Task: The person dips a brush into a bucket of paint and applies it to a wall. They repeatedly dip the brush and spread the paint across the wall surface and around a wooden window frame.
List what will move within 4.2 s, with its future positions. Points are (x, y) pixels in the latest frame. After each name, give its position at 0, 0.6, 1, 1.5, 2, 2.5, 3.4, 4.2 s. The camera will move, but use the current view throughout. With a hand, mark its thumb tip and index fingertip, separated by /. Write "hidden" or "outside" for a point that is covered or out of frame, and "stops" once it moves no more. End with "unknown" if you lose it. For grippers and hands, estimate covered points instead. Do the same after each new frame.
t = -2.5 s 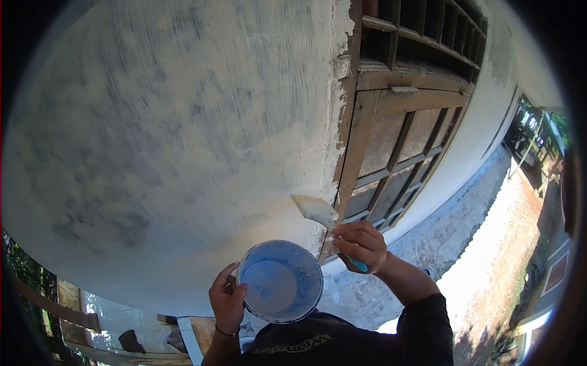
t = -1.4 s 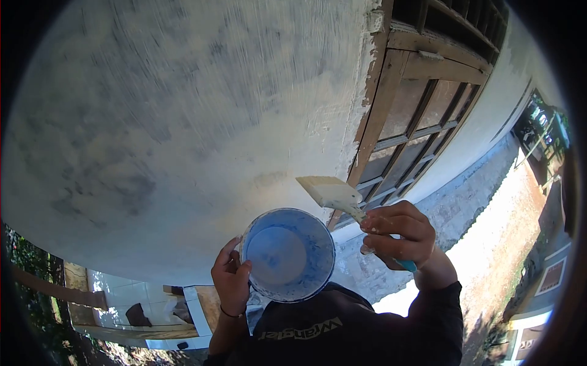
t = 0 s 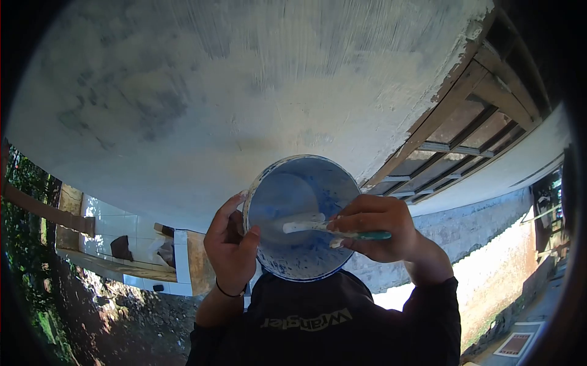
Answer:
blue paint bucket: (303, 218) (330, 202) (346, 202) (347, 200) (348, 201) (352, 215) (357, 217) (358, 205)
paintbrush with teal handle: (328, 227) (381, 183) (355, 190) (367, 187) (421, 138) hidden hidden hidden
left hand: (255, 229)/(242, 196) (281, 211)/(269, 180) (313, 212)/(300, 184) (311, 207)/(299, 179) (284, 185)/(280, 147) (256, 194)/(260, 139) (284, 210)/(281, 162) (291, 196)/(290, 154)
right hand: (341, 250)/(336, 237) (395, 184)/(397, 170) (358, 202)/(359, 188) (370, 196)/(371, 180) (458, 112)/(447, 113) unknown

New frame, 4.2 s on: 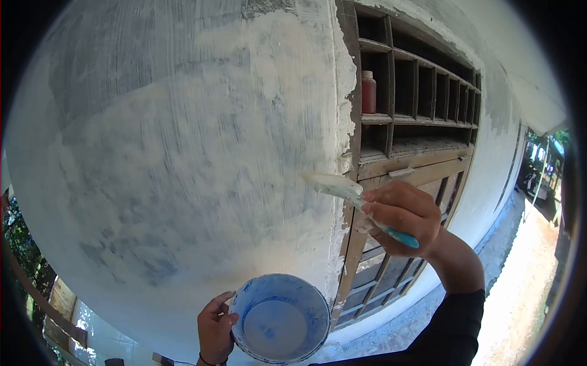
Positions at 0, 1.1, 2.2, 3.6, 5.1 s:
blue paint bucket: (280, 318) (280, 327) (267, 328) (256, 331) (257, 332)
paintbrush with teal handle: (360, 200) (371, 93) (291, 31) (264, 29) (269, 319)
left hand: (235, 318)/(233, 297) (238, 324)/(237, 302) (226, 330)/(222, 308) (215, 332)/(214, 310) (219, 333)/(216, 312)
right hand: (360, 225)/(369, 214) (374, 79)/(384, 75) (295, 34)/(297, 17) (266, 18)/(273, 3) (277, 353)/(276, 346)

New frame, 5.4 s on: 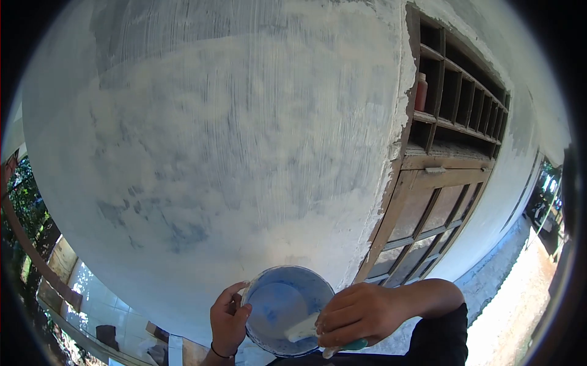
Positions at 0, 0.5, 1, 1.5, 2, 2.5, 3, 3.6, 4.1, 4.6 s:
blue paint bucket: (289, 311) (270, 312) (272, 310) (267, 314) (265, 323) (265, 325) (256, 327) (243, 319) (271, 291) (322, 272)
paintbrush with teal handle: (321, 331) (292, 323) (288, 327) (290, 304) (278, 325) (272, 324) (263, 322) (257, 314) (354, 199) outside
left hand: (248, 310)/(245, 288) (239, 317)/(231, 298) (243, 318)/(234, 302) (238, 318)/(230, 305) (240, 327)/(232, 316) (242, 329)/(234, 319) (235, 329)/(228, 318) (217, 317)/(212, 303) (222, 274)/(222, 256) (266, 253)/(266, 233)
right hand: (341, 344)/(327, 341) (306, 334)/(296, 330) (300, 332)/(293, 332) (303, 300)/(304, 294) (282, 326)/(281, 319) (275, 326)/(274, 318) (266, 327)/(265, 321) (261, 317)/(260, 308) (387, 190)/(387, 175) unknown

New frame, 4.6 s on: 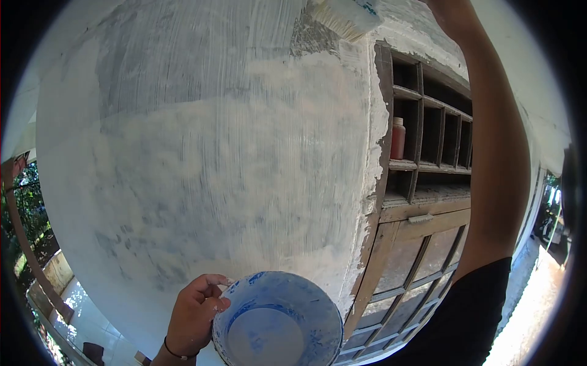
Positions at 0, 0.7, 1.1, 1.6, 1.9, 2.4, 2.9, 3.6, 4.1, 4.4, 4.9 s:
blue paint bucket: (277, 325) (277, 326) (274, 336) (269, 339) (268, 337) (269, 335) (271, 335) (276, 341) (271, 344) (275, 337) (270, 333)
paintbrush with teal handle: (360, 11) (357, 108) outside (331, 66) outside (312, 142) (300, 12) (303, 4) (303, 295) (314, 350) (292, 351)
left hand: (224, 302)/(227, 284) (233, 318)/(234, 299) (234, 325)/(237, 307) (233, 327)/(236, 310) (231, 326)/(235, 310) (234, 325)/(238, 307) (237, 324)/(240, 306) (240, 330)/(242, 313) (236, 329)/(238, 313) (237, 323)/(238, 305) (235, 334)/(228, 312)
right hand: outside (355, 128)/(360, 110) outside (338, 49)/(344, 39) outside (310, 168)/(309, 151) (298, 9)/outside outside (314, 325)/(312, 322) outside outside/(297, 362)

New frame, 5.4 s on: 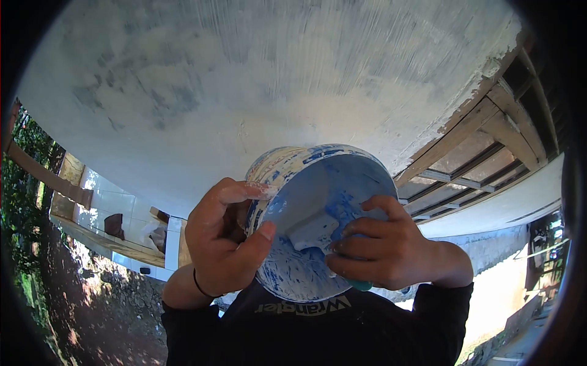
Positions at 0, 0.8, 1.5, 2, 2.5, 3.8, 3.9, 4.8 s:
blue paint bucket: (319, 221) (301, 205) (305, 203) (332, 207) (368, 200) (276, 115) (265, 124) (226, 126)
paintbrush with teal handle: (328, 245) (471, 119) (349, 195) (410, 170) (499, 128) hidden hidden hidden
left hand: (261, 227)/(256, 190) (246, 194)/(236, 170) (253, 193)/(247, 168) (253, 170)/(255, 136) (287, 148)/(292, 116) (89, 126)/(134, 83) (85, 144)/(134, 93) (120, 153)/(142, 125)
right hand: (348, 265)/(344, 263) (529, 157)/(525, 140) (373, 198)/(376, 186) (460, 156)/(457, 148) (534, 120)/(525, 108) unknown

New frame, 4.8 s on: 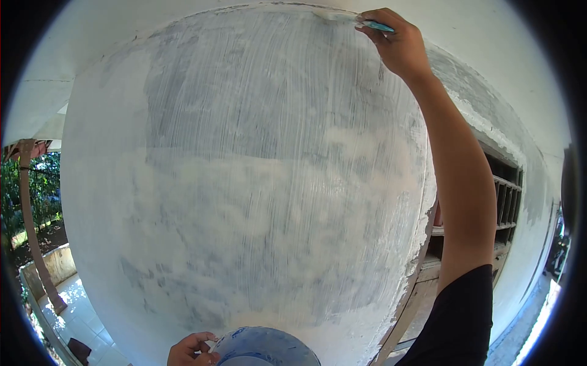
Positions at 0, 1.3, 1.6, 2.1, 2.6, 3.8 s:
blue paint bucket: (264, 350) (206, 339) (201, 340) (210, 337) (264, 331) (321, 361)
paintbrush with teal handle: (356, 20) (210, 19) (196, 25) (201, 25) (418, 23) (431, 134)
left hand: (216, 351)/(218, 339) (159, 337)/(167, 328) (160, 338)/(168, 329) (169, 337)/(174, 323) (212, 340)/(219, 325) outside/(275, 356)
right hand: (362, 27)/(361, 17) (217, 34)/(206, 29) (204, 35)/(194, 29) (206, 40)/(196, 36) (426, 26)/(429, 19) (436, 138)/(438, 127)

